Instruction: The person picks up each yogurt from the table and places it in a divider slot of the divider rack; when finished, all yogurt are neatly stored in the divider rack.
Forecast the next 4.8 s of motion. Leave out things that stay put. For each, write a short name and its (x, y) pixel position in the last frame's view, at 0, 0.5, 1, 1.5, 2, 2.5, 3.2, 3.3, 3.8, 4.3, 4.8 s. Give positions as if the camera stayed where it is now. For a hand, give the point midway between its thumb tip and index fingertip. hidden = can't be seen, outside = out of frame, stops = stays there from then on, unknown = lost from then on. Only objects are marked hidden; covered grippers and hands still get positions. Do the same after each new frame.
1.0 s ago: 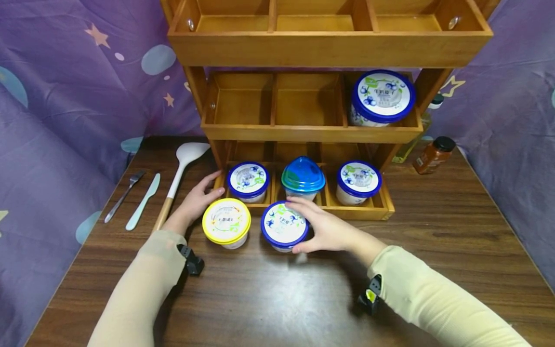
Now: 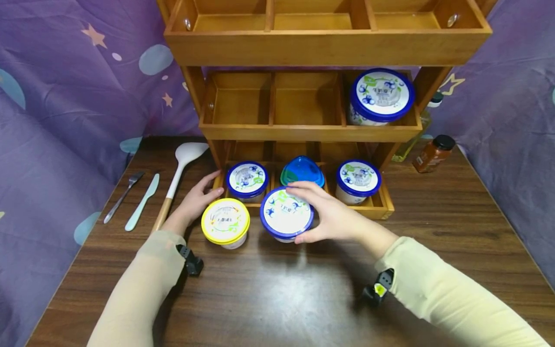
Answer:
blue-lidded yogurt cup: (287, 214) (298, 179) (320, 125) (324, 102) (313, 103) (304, 101) (300, 97) (301, 97) (306, 96) stops
right hand: (298, 214) (308, 182) (334, 131) (333, 114) (323, 121) (312, 122) (307, 113) (308, 112) (313, 110) (320, 116) (330, 129)

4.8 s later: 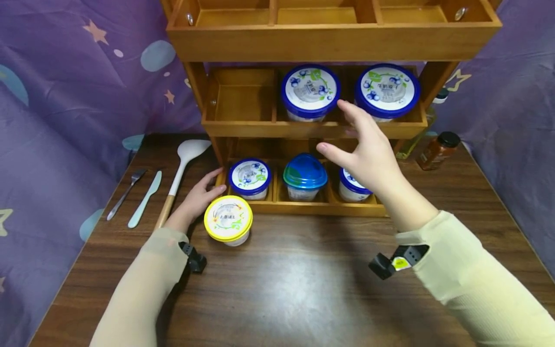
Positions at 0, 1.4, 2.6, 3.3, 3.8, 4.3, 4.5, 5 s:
yellow-lidded yogurt cup: (228, 221) (228, 221) (225, 224) (227, 226) (226, 228) (225, 212) (227, 198) (229, 148)
right hand: (334, 125) (258, 212) (244, 220) (240, 223) (239, 227) (240, 213) (241, 200) (243, 156)

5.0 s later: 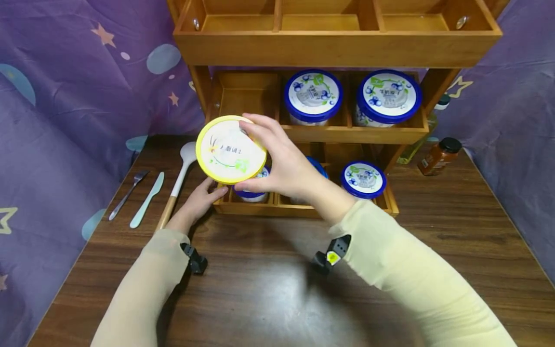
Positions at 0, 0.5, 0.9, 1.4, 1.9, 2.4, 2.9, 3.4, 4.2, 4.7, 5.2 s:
yellow-lidded yogurt cup: (232, 150) (236, 116) (234, 103) (235, 101) (234, 98) stops
right hand: (246, 158) (251, 127) (250, 115) (249, 114) (245, 113) (243, 110) (243, 108) (244, 110) (258, 132) (274, 149) (301, 160)

